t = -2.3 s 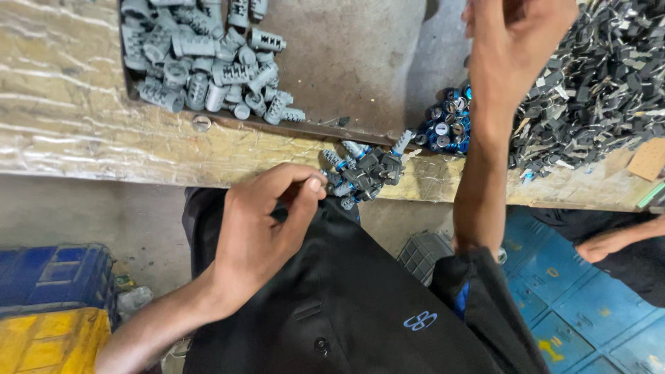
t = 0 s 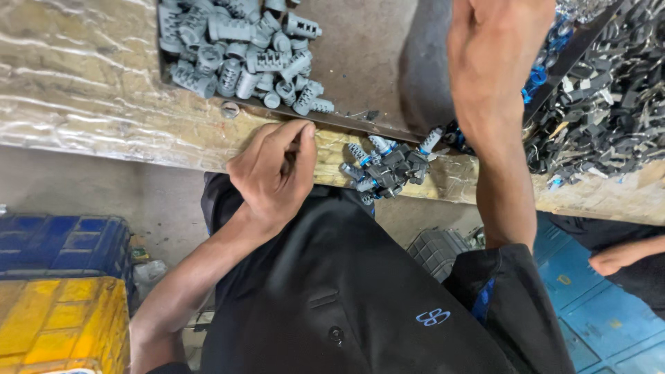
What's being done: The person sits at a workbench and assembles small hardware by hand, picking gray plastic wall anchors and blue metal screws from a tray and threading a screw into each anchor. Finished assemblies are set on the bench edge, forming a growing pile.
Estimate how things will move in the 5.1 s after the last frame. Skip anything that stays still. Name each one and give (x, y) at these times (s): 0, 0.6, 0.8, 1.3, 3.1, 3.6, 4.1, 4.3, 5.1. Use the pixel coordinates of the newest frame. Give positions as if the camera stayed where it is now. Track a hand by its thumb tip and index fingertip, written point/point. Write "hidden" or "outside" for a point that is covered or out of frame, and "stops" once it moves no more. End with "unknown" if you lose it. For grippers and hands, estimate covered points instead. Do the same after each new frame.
thin metal pin: hidden (442, 174) (393, 206) (405, 220) hidden hidden hidden hidden hidden
small metal plate: hidden hidden hidden hidden hidden hidden hidden (342, 181) (353, 218)
left hand: (309, 126)/(302, 122) (323, 158)/(326, 160) (377, 200)/(376, 202) (397, 219)/(396, 218) (295, 131)/(293, 127) (295, 127)/(294, 124) (278, 130)/(288, 137) (292, 159)/(305, 167) (341, 210)/(346, 209)
right hand: outside/(469, 4) (451, 167)/(434, 170) (422, 202)/(408, 197) (411, 217)/(412, 208) unknown

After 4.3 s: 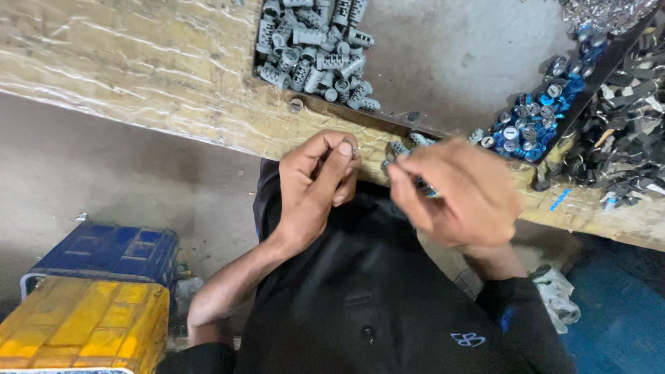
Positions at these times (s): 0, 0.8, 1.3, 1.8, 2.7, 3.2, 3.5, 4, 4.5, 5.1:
small metal plate: (391, 154) (398, 200) (402, 172) (383, 161) hidden hidden hidden hidden hidden hidden
gray slotted plastic cylinder: hidden hidden hidden hidden hidden (477, 16) (436, 110) (420, 191) (418, 193) (408, 197)
left hand: (344, 148)/(355, 156) (387, 193)/(391, 194) (395, 167)/(410, 170) (375, 155)/(380, 156) (382, 180)/(381, 187) (362, 173)/(359, 181) (381, 165)/(384, 176) (405, 184)/(410, 196) (409, 189)/(403, 196) (404, 194)/(407, 186)
right hand: (392, 156)/(406, 152) (401, 191)/(418, 186) (406, 174)/(408, 158) (401, 161)/(392, 161) (424, 141)/(428, 113) outside (442, 116)/(453, 95) (418, 193)/(428, 176) (417, 196)/(429, 182) (406, 200)/(421, 186)

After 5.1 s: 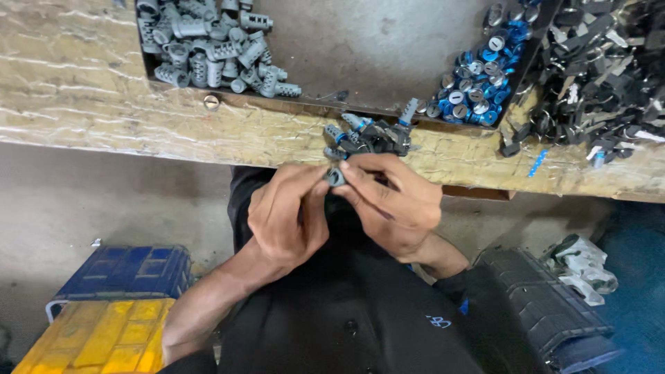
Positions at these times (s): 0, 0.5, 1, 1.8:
gray slotted plastic cylinder: (335, 178) (320, 173) (300, 129) (300, 126)
left hand: (327, 175)/(324, 166) (315, 167)/(316, 157) (295, 129)/(294, 121) (297, 125)/(295, 118)
right hand: (342, 182)/(347, 164) (420, 133)/(430, 133) (503, 28)/(501, 19) (448, 29)/(450, 26)

